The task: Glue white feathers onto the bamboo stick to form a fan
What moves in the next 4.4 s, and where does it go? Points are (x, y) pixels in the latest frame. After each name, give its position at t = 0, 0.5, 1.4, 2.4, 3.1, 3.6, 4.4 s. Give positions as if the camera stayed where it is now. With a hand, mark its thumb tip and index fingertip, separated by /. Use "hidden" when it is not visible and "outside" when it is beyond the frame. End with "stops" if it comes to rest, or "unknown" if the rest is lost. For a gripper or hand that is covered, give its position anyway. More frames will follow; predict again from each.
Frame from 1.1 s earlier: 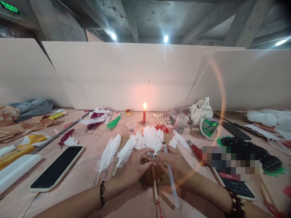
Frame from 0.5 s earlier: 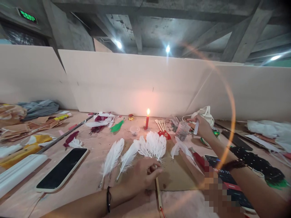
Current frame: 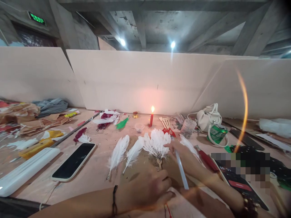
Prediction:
translucent glue stick: (181, 170) (173, 179) (202, 179) (198, 177) (184, 178) (183, 182) (182, 183)
single white feather: hidden hidden hidden (127, 127) (152, 132) (152, 133) (154, 134)
left hand: (173, 196)/(165, 190) (176, 206)/(166, 194) (132, 151)/(133, 153) (130, 136)/(126, 136) (155, 142)/(153, 143) (154, 143)/(153, 145) (155, 143)/(153, 145)
right hand: (171, 150)/(171, 152) (169, 164)/(165, 167) (175, 153)/(175, 151) (175, 155)/(177, 161) (174, 160)/(168, 156) (173, 164)/(165, 161) (172, 166)/(166, 165)

